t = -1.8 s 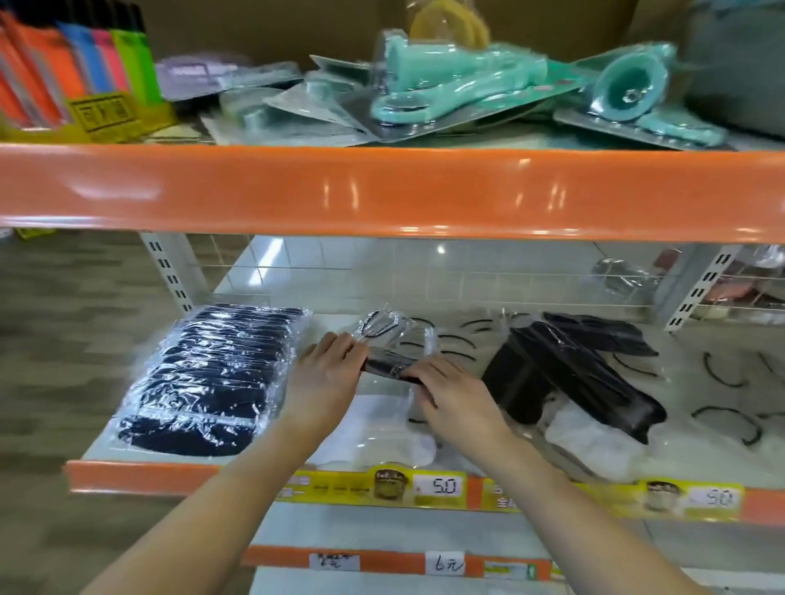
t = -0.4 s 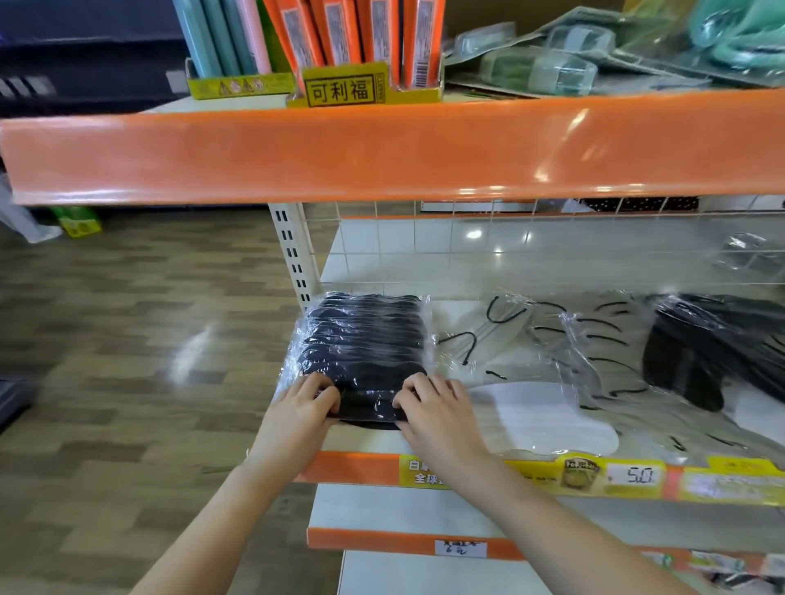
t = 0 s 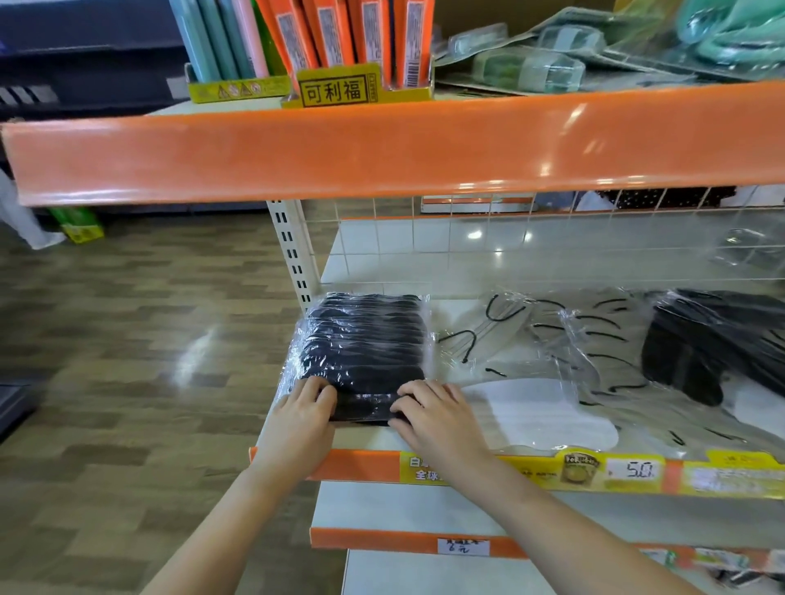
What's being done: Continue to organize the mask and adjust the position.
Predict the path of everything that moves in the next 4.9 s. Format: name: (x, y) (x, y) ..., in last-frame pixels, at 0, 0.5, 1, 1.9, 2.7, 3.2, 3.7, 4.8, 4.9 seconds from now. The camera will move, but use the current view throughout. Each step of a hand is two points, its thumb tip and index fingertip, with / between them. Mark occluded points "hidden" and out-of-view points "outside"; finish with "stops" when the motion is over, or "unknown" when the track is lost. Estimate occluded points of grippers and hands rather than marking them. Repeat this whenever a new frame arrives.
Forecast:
black mask in clear wrapper: (364, 405) (366, 390) (372, 378) (380, 370) hidden hidden hidden hidden hidden
black mask in clear wrapper: (678, 359) (678, 359) (678, 359) (678, 359) (678, 359) (678, 359) (664, 365) (554, 324) (534, 327)
left hand: (313, 436)/(324, 415) (346, 396)/(342, 373) (368, 357)/(357, 326) (373, 346)/(366, 318) (560, 355)/(560, 342) (664, 388)/(654, 390) (647, 381)/(659, 363) (507, 319)/(513, 321) (496, 319)/(497, 322)
right hand: (393, 417)/(398, 416) (388, 380)/(387, 356) (380, 364)/(394, 329) (386, 350)/(396, 322) (589, 363)/(585, 360) (656, 417)/(671, 388) (667, 407)/(668, 387) (615, 333)/(603, 334) (582, 344)/(575, 347)

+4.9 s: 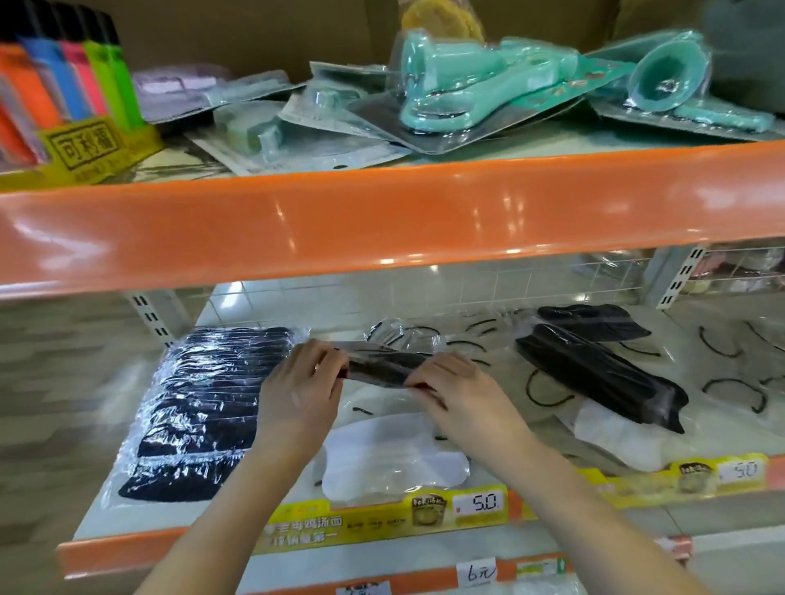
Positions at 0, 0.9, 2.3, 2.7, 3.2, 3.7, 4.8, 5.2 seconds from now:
black mask in clear wrapper: (380, 366) (203, 467) (219, 458) (193, 473) (193, 473) hidden hidden hidden
black mask in clear wrapper: (599, 379) (599, 379) (599, 379) (599, 379) (599, 379) (599, 379) (580, 407) (532, 381)
left hand: (331, 365)/(335, 367) (129, 502)/(149, 483) (199, 481)/(200, 481) (289, 451)/(289, 462) (480, 421)/(475, 423) (557, 428)/(554, 420) (564, 424)/(575, 396) (498, 371)/(491, 375)
right hand: (411, 385)/(412, 386) (221, 497)/(222, 482) (225, 510)/(231, 490) (327, 453)/(327, 442) (513, 417)/(505, 407) (595, 423)/(602, 399) (599, 414)/(593, 417) (582, 389)/(577, 382)

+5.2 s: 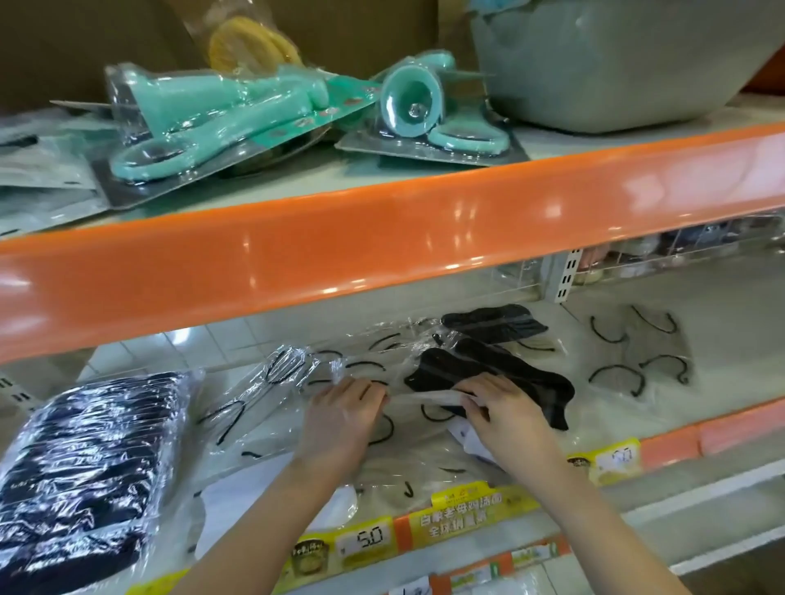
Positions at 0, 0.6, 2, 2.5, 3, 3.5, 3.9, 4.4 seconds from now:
black mask in clear wrapper: (423, 396) (279, 422) (71, 560) (80, 562) (41, 573) (41, 573) hidden hidden
black mask in clear wrapper: (456, 373) (456, 373) (456, 373) (456, 373) (456, 373) (456, 373) (456, 373) (467, 387)
left hand: (380, 393)/(374, 398) (214, 425)/(216, 433) outside outside (111, 548)/(135, 536) (299, 476)/(313, 471) (411, 466)/(413, 437) (465, 403)/(452, 366)
right hand: (463, 400)/(459, 393) (314, 418)/(311, 414) outside outside (168, 543)/(166, 534) (347, 461)/(343, 453) (453, 427)/(446, 418) (479, 434)/(491, 403)

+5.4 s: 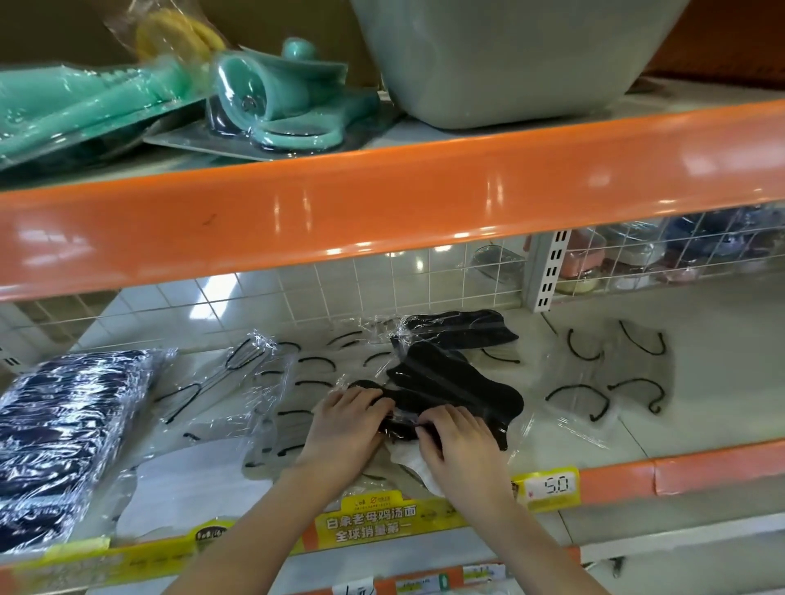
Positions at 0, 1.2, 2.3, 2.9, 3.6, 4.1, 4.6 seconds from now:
black mask in clear wrapper: (404, 413) (187, 439) outside outside (9, 524) outside outside
left hand: (378, 456)/(385, 417) (117, 465)/(169, 427) outside outside outside/(2, 519) (93, 488)/(124, 484) (253, 445)/(273, 442)
right hand: (420, 430)/(421, 426) (228, 471)/(201, 441) (59, 546)/(15, 523) outside/(34, 504) outside/(30, 510) (134, 468)/(145, 464) (282, 421)/(282, 414)

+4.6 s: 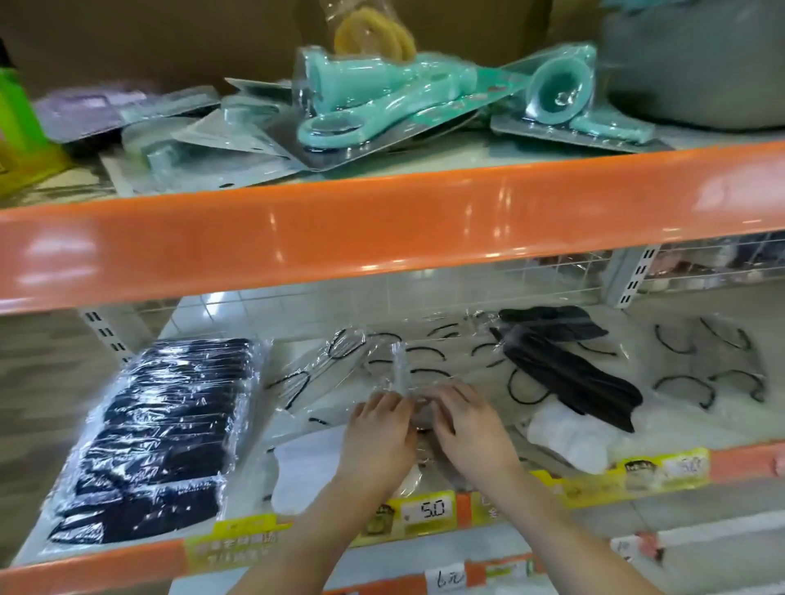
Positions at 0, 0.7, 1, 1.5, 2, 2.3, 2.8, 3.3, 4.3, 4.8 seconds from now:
black mask in clear wrapper: (572, 377) (572, 377) (572, 377) (543, 378) (542, 392) (531, 389) (469, 385) (343, 405) (135, 506) (147, 499)
left hand: (406, 426)/(413, 425) (536, 408)/(537, 394) (534, 414)/(542, 400) (527, 413)/(544, 397) (538, 409)/(535, 404) (503, 407)/(515, 397) (427, 421)/(439, 393) (298, 427)/(306, 411) (72, 535)/(94, 503) (111, 540)/(110, 514)
right hand: (434, 404)/(423, 398) (563, 400)/(553, 386) (559, 427)/(569, 393) (563, 424)/(564, 401) (576, 413)/(561, 410) (583, 408)/(566, 399) (513, 410)/(506, 390) (393, 432)/(365, 414) (183, 510)/(160, 504) (176, 509)/(169, 503)

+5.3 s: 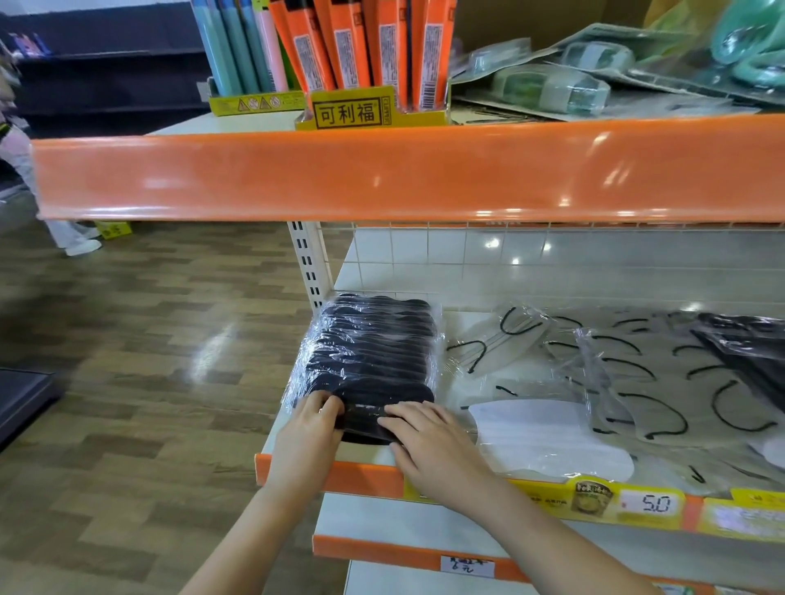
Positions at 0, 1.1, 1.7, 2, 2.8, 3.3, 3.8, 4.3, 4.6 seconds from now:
black mask in clear wrapper: (751, 366) (751, 366) (751, 366) (751, 366) (751, 366) (763, 389) (759, 391) outside (760, 403)
left hand: (330, 441)/(336, 420) (371, 429)/(369, 436) (502, 415)/(503, 412) (608, 425)/(603, 427) (760, 445)/(738, 436) (757, 443)/(739, 436) (757, 442)/(747, 437) (780, 408)/outside (719, 384)/(759, 362)
right hand: (394, 440)/(381, 423) (396, 439)/(385, 435) (545, 427)/(525, 421) (647, 429)/(625, 410) (776, 448)/outside (769, 446)/outside outside outside outside

